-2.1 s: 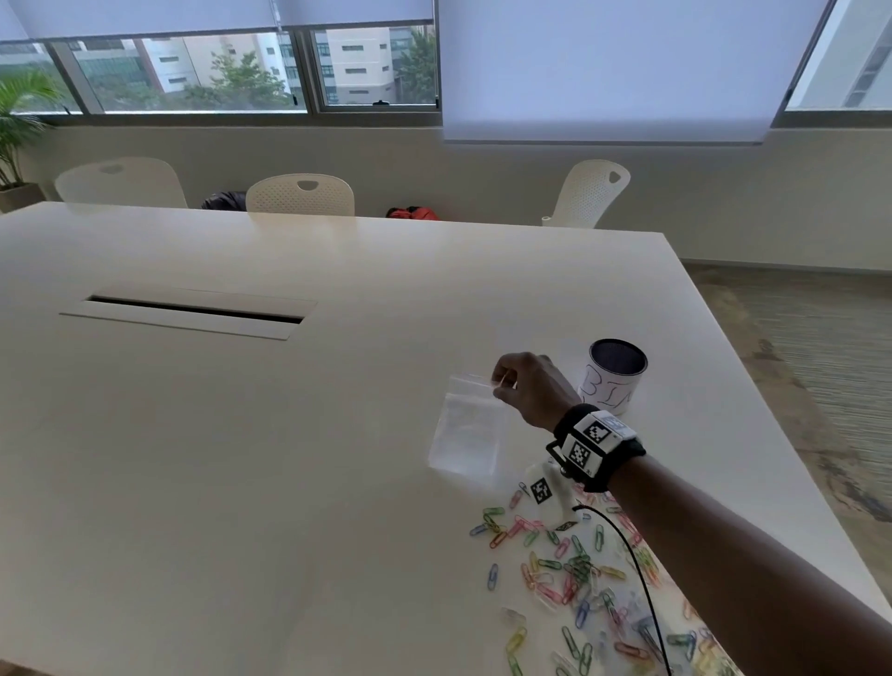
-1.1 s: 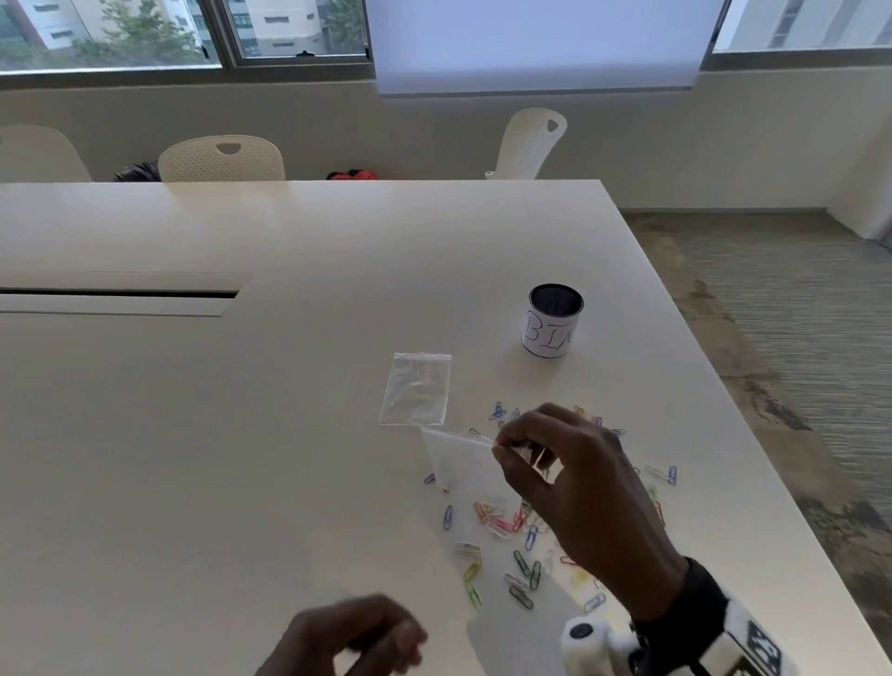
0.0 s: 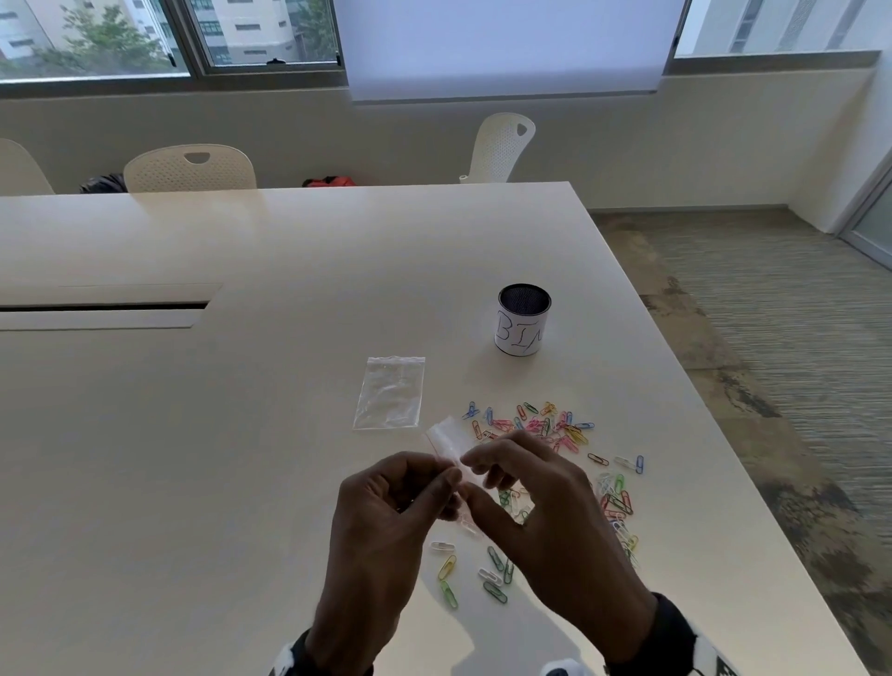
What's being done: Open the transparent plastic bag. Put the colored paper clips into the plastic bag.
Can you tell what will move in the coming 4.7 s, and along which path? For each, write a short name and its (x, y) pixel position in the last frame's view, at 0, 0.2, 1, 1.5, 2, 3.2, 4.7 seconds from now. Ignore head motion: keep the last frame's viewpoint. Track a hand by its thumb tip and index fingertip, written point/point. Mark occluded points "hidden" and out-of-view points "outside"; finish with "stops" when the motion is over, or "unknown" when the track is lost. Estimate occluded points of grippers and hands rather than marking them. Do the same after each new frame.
small clear zip bag: (456, 453) (444, 453) (428, 455) (470, 455) (452, 468) (461, 467) (436, 488)
left hand: (452, 480)/(459, 477) (458, 483)/(459, 489) (469, 489)/(467, 493) (470, 490)/(474, 488) (468, 486)/(473, 477) (442, 486)/(450, 472) (452, 531)/(437, 455)
right hand: (462, 495)/(460, 471) (454, 516)/(457, 481) (475, 494)/(469, 494) (475, 494)/(481, 496) (481, 483)/(494, 471) (476, 474)/(504, 460) (490, 439)/(496, 442)

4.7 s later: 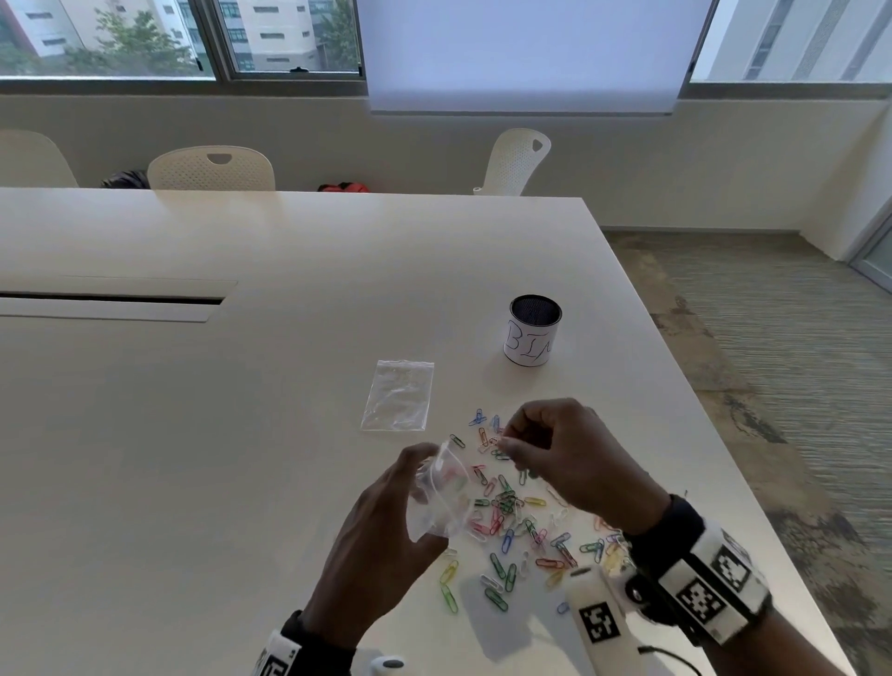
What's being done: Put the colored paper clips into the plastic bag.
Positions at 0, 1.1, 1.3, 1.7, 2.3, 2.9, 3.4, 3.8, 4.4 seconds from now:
small clear zip bag: (443, 491) (424, 446) (428, 442) (432, 444) (437, 447) (406, 443) (372, 470) (373, 485) (391, 489)
pinch of colored paper clips: hidden (492, 452) (490, 451) (492, 431) (443, 414) hidden hidden hidden hidden
left hand: (457, 534)/(446, 458) (441, 483)/(423, 413) (449, 478)/(429, 410) (453, 482)/(432, 417) (455, 479)/(446, 416) (430, 476)/(410, 417) (386, 504)/(371, 443) (385, 518)/(372, 457) (402, 523)/(391, 460)
right hand: (499, 444)/(505, 447) (490, 447)/(484, 450) (490, 445)/(488, 453) (502, 433)/(499, 430) (447, 419)/(441, 410) (464, 424)/(454, 414) (427, 459)/(416, 458) (436, 485)/(434, 484) (475, 478)/(471, 482)

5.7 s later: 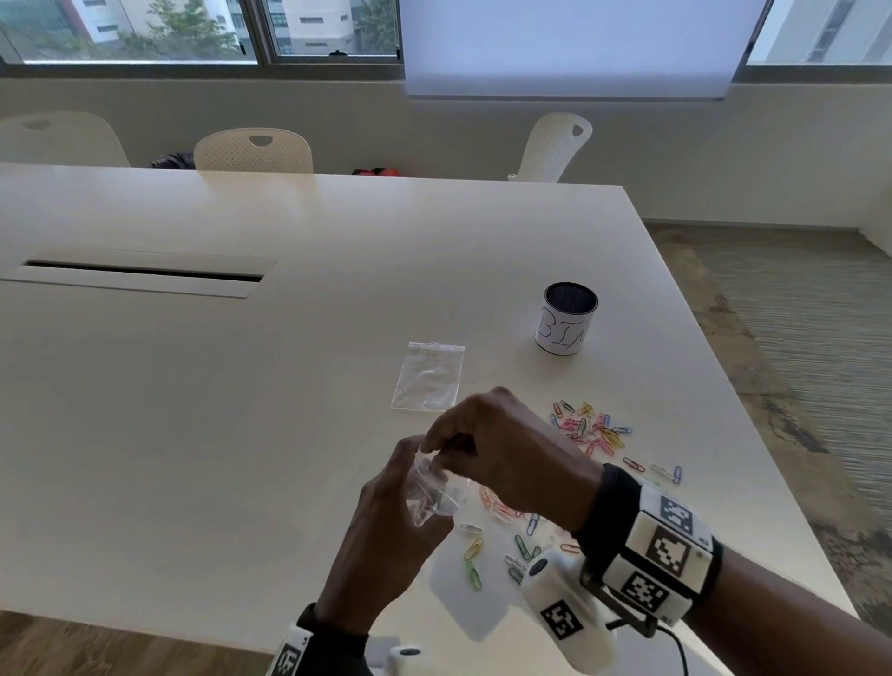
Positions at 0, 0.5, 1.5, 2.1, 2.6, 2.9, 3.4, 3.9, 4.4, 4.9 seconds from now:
small clear zip bag: (433, 491) (424, 480) (441, 483) (445, 478) (437, 480) (434, 476) (395, 479) (406, 487) (417, 488) (427, 494)
pinch of colored paper clips: hidden hidden (497, 474) (463, 433) (440, 458) hidden hidden hidden hidden hidden
pinch of colored paper clips: hidden hidden hidden hidden hidden hidden hidden (501, 478) (496, 497) (501, 483)
left hand: (450, 512)/(445, 456) (442, 514)/(429, 449) (459, 514)/(445, 449) (466, 511)/(452, 448) (453, 506)/(453, 445) (448, 505)/(437, 442) (409, 512)/(401, 444) (419, 520)/(412, 452) (427, 521)/(421, 451) (437, 525)/(432, 458)
right hand: (433, 460)/(422, 447) (503, 506)/(498, 429) (507, 466)/(508, 475) (474, 447)/(474, 440) (439, 459)/(437, 448) (472, 424)/(465, 418) (458, 579)/(438, 525) (492, 497)/(486, 468) (502, 500)/(493, 494) (507, 479)/(507, 483)

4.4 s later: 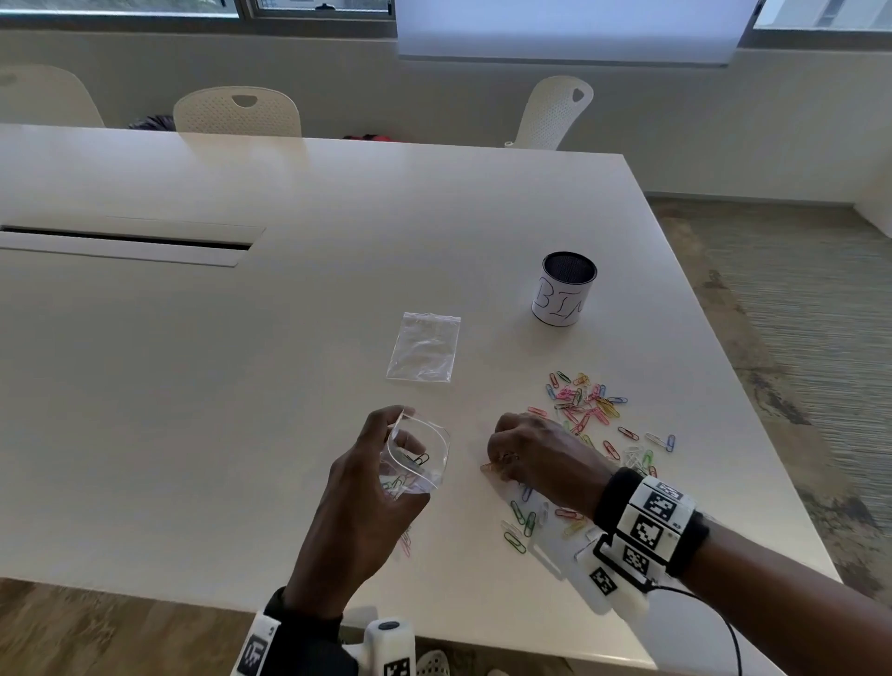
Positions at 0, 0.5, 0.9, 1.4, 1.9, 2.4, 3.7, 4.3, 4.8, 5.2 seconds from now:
small clear zip bag: (414, 456) (424, 462) (433, 465) (438, 464) (453, 445) (471, 430) (484, 407) (481, 407) (479, 412) (473, 422)
pinch of colored paper clips: (492, 466) (497, 452) (460, 416) (442, 438) hidden hidden hidden hidden hidden hidden
pinch of colored paper clips: hidden hidden hidden hidden hidden hidden (513, 360) (484, 366) hidden hidden
left hand: (424, 488)/(418, 419) (434, 492)/(429, 426) (447, 493)/(436, 429) (454, 492)/(442, 424) (462, 474)/(458, 409) (483, 461)/(478, 395) (503, 436)/(490, 376) (493, 438)/(489, 378) (488, 441)/(487, 377) (485, 452)/(481, 387)
right hand: (498, 468)/(489, 462) (503, 447)/(503, 451) (467, 432)/(469, 426) (441, 440)/(445, 429) (565, 383)/(561, 372) (545, 407)/(550, 378) (516, 376)/(513, 362) (500, 370)/(494, 362) (568, 383)/(549, 376) (534, 407)/(522, 399)

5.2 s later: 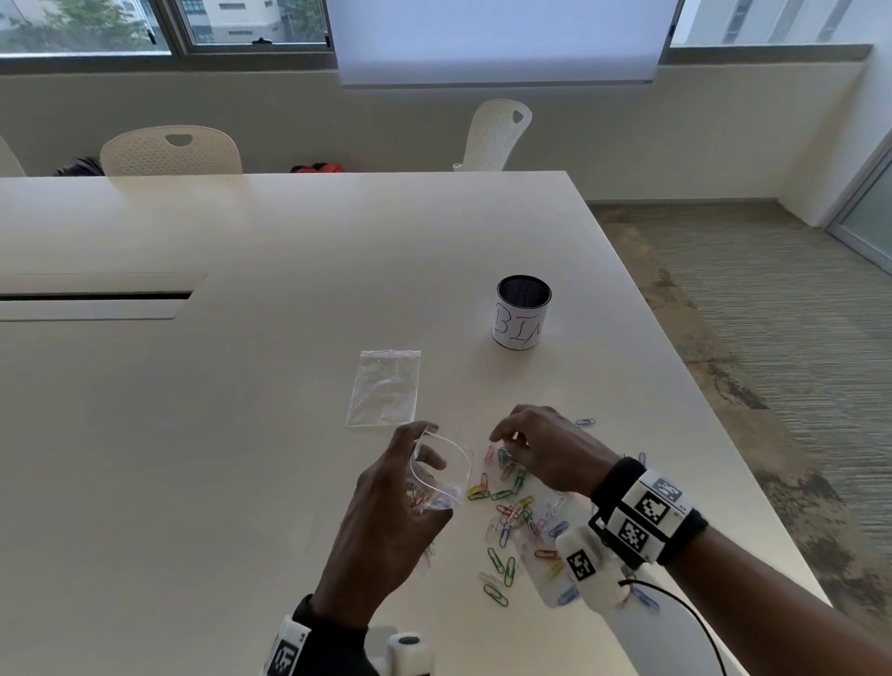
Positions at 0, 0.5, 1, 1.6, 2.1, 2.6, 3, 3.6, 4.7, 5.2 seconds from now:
small clear zip bag: (438, 473) (432, 489) (437, 494) (435, 504) (436, 510) (431, 521) (432, 506) (445, 487) (442, 480) (441, 488)
pinch of colored paper clips: hidden (508, 465) (513, 478) (510, 459) (474, 464) (429, 494) hidden hidden hidden hidden
pinch of colored paper clips: hidden hidden hidden hidden hidden hidden hidden hidden (537, 461) (516, 454)
left hand: (454, 503)/(442, 433) (449, 519)/(435, 448) (451, 527)/(441, 455) (447, 538)/(438, 465) (454, 541)/(437, 468) (451, 548)/(441, 477) (447, 538)/(438, 466) (455, 520)/(451, 448) (456, 511)/(444, 440) (453, 520)/(443, 449)
right hand: (502, 442)/(490, 434) (496, 478)/(493, 456) (507, 489)/(497, 467) (517, 462)/(514, 460) (480, 470)/(476, 458) (433, 497)/(428, 485) (516, 433)/(513, 427) (567, 429)/(558, 425) (541, 458)/(540, 468) (524, 453)/(520, 444)

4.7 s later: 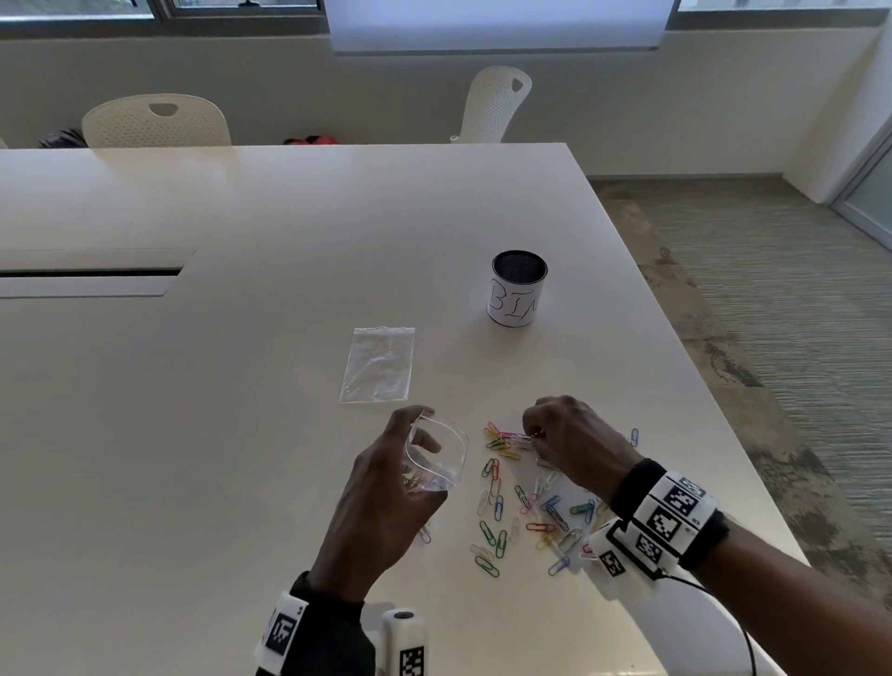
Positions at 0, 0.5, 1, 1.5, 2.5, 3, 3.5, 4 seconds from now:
small clear zip bag: (433, 456) (432, 464) (424, 469) (423, 464) (433, 466) (430, 467) stops
pinch of colored paper clips: (530, 438) (508, 430) (424, 446) hidden hidden hidden hidden hidden
pinch of colored paper clips: hidden hidden hidden hidden (499, 438) (509, 459) (510, 452) (484, 421)
left hand: (448, 486)/(436, 416) (445, 495)/(434, 425) (445, 493)/(435, 433) (437, 495)/(427, 425) (472, 498)/(435, 427) (466, 498)/(431, 429) stops
right hand: (534, 434)/(533, 444) (516, 429)/(512, 420) (436, 451)/(422, 433) (519, 400)/(512, 390) (508, 427)/(490, 409) (516, 469)/(499, 459) (514, 443)/(515, 458) (499, 435)/(494, 427)

